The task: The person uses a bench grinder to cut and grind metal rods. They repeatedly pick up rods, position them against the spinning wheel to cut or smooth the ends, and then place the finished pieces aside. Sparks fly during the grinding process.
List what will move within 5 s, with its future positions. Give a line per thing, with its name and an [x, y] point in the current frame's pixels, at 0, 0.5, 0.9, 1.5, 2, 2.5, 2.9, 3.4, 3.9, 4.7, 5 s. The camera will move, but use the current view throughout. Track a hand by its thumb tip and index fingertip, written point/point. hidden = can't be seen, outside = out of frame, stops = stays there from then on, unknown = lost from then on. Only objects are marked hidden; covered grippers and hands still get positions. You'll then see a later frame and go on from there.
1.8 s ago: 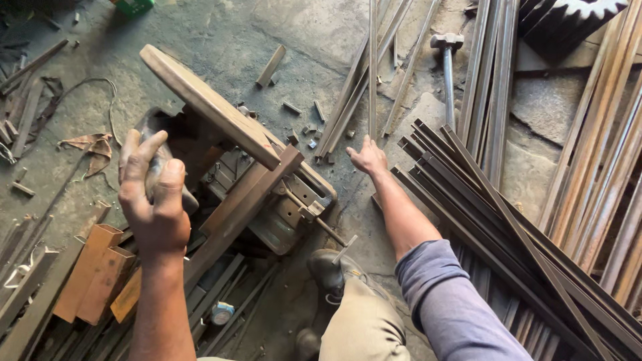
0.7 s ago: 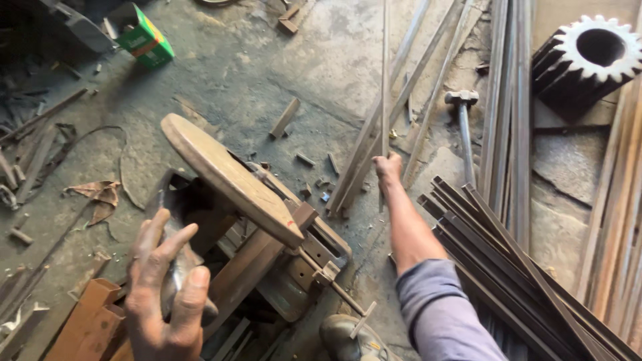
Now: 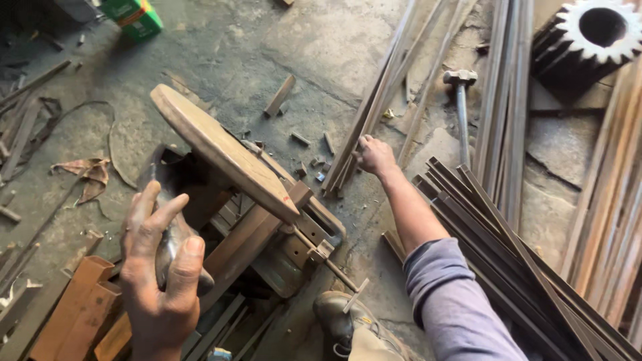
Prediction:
abrasive chop saw: [221, 170] [225, 154] [226, 158] [235, 180] [198, 199] [187, 210] [189, 211] [185, 215] [185, 210] [188, 209] [190, 212]
long grey metal rod: [382, 90] [381, 105] stops
long dark angle iron rod: [539, 273] [539, 273] [539, 273] [564, 329] [468, 327] [415, 305] [414, 295] [396, 303] stops
left hand: [195, 241]/[182, 198] [201, 230]/[187, 186] [203, 222]/[190, 180] [207, 210]/[169, 174] [157, 200]/[104, 178] [154, 227]/[117, 194] [186, 230]/[143, 198] [184, 228]/[142, 195] [192, 224]/[152, 195] [208, 236]/[170, 207] [211, 235]/[165, 210]
right hand: [359, 154]/[359, 136] [368, 158]/[355, 138] [393, 176]/[389, 152] [513, 260]/[525, 247] [415, 282]/[423, 265] [364, 266]/[371, 265] [370, 255]/[374, 253] [352, 259]/[363, 271] [346, 262]/[362, 273] [344, 256]/[362, 270] [352, 246]/[363, 269]

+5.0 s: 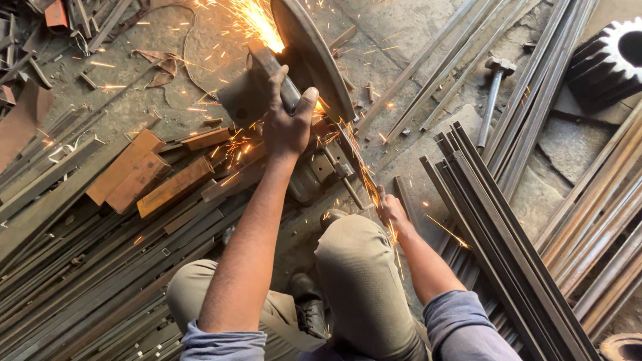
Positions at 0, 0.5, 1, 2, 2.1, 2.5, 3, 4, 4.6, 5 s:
abrasive chop saw: [303, 70] [306, 73] [309, 70] [307, 67] [307, 67] [306, 67] [308, 66] [309, 64] [302, 36] [298, 51]
long dark angle iron rod: [403, 231] [404, 232] [403, 231] [403, 229] [401, 228] [401, 228] [400, 228] [399, 223] [399, 221] [396, 217]
left hand: [313, 91]/[284, 65] [315, 91]/[291, 67] [313, 85]/[292, 68] [309, 94]/[288, 73] [308, 94]/[288, 73] [310, 96]/[290, 74] [312, 97]/[292, 75] [319, 95]/[296, 71] [287, 27]/[273, 13] [302, 75]/[281, 51]
right hand: [380, 185]/[380, 210] [382, 186]/[380, 210] [380, 189]/[379, 198] [376, 190]/[375, 185] [379, 188]/[378, 191] [377, 190]/[379, 177] [382, 182]/[379, 193] [381, 182]/[379, 187] [374, 179]/[374, 192] [371, 177]/[370, 192]

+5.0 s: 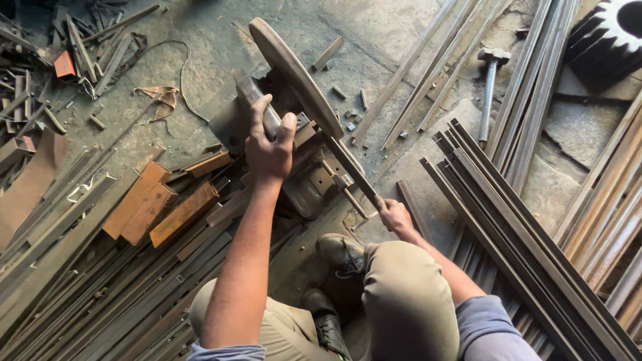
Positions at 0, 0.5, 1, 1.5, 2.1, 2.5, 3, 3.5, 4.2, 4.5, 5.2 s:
abrasive chop saw: [285, 94] [273, 84] [268, 85] [269, 81] [266, 78] [262, 74] stops
long dark angle iron rod: [409, 236] [411, 236] [416, 237] [434, 245] [431, 240] [425, 241] stops
left hand: [292, 117]/[270, 97] [259, 77]/[244, 65] [251, 67]/[237, 60] [241, 51]/[239, 50] [236, 48]/[235, 50] [232, 45]/[230, 44] stops
right hand: [378, 198]/[379, 213] [379, 206]/[384, 212] [386, 210]/[392, 218] [406, 214]/[404, 213] [399, 209]/[399, 212] [392, 207]/[392, 212] [392, 205]/[393, 213] [391, 205]/[391, 211] [390, 207]/[394, 223] stops

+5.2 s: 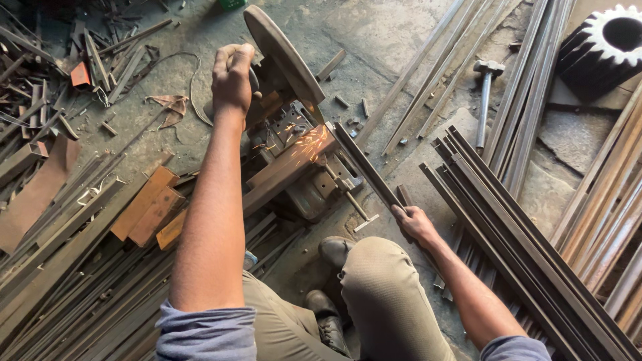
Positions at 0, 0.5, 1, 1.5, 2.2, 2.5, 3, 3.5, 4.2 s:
abrasive chop saw: [276, 71] [276, 71] [274, 73] [277, 74] [311, 78] [362, 148] [366, 160] [313, 105] [307, 109]
long dark angle iron rod: [425, 242] [427, 239] [422, 242] [418, 244] [458, 294] [451, 283] [457, 294] [472, 331] outside
left hand: [245, 46]/[245, 48] [244, 48]/[244, 49] [245, 47]/[244, 48] [248, 50]/[248, 52] [302, 81]/[297, 81] [468, 213]/[458, 203] [470, 217]/[463, 205] [287, 102]/[280, 95] [293, 93]/[270, 85]
right hand: [393, 207]/[400, 225] [396, 203]/[402, 222] [391, 207]/[399, 226] [388, 211]/[392, 221] [479, 317]/[487, 310] [467, 314]/[484, 315] [476, 310]/[469, 309] [483, 319]/[477, 313] outside

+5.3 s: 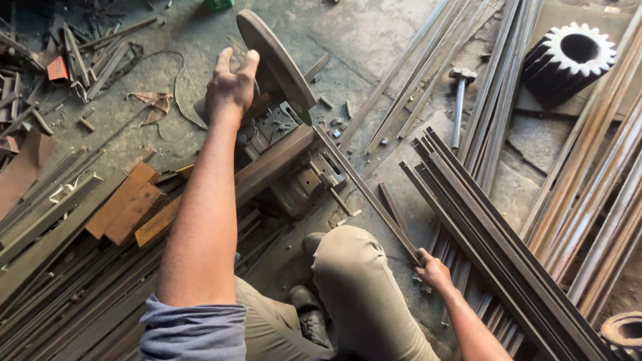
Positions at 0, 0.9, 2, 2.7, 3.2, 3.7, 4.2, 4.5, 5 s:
abrasive chop saw: [269, 75] [264, 70] [282, 74] [286, 69] [295, 64] [297, 65] [295, 70] stops
long dark angle iron rod: [421, 263] [398, 244] [391, 246] [382, 248] stops
left hand: [253, 53]/[227, 48] [256, 53]/[224, 39] [276, 90]/[253, 69] [270, 88]/[251, 69] [270, 86]/[254, 65] [270, 82]/[255, 64] [268, 90]/[255, 72] [271, 91]/[256, 72] [272, 96]/[258, 76]
right hand: [413, 266]/[416, 251] [366, 212]/[371, 202] [357, 210]/[364, 199] [351, 217]/[357, 219] [349, 218]/[355, 215] [350, 220]/[356, 218] stops

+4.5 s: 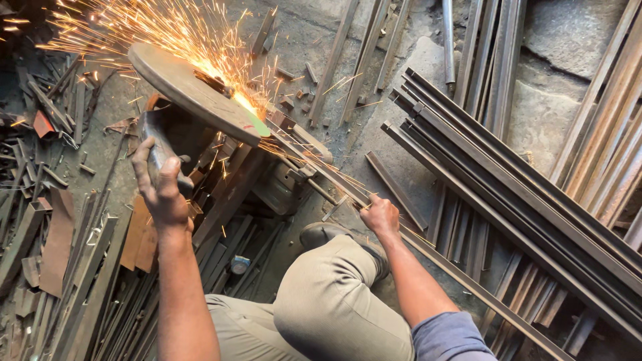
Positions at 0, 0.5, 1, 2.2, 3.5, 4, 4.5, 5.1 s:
abrasive chop saw: [196, 110] [202, 110] [199, 110] [192, 114] [188, 115] [149, 104] [137, 99] hidden
long dark angle iron rod: [403, 233] [404, 232] [403, 231] [407, 230] [410, 226] [411, 224] [417, 219] [418, 214]
left hand: [170, 162]/[153, 138] [180, 161]/[161, 138] [183, 162]/[162, 140] [182, 166]/[158, 144] [182, 160]/[152, 139] [87, 113]/[84, 94] [48, 86]/[69, 80] unknown
right hand: [363, 211]/[368, 201] [365, 210]/[371, 200] [363, 211]/[370, 201] [361, 207]/[366, 198] [368, 204]/[376, 195] [360, 198]/[379, 198] [372, 194]/[388, 193] [402, 171]/[414, 166]

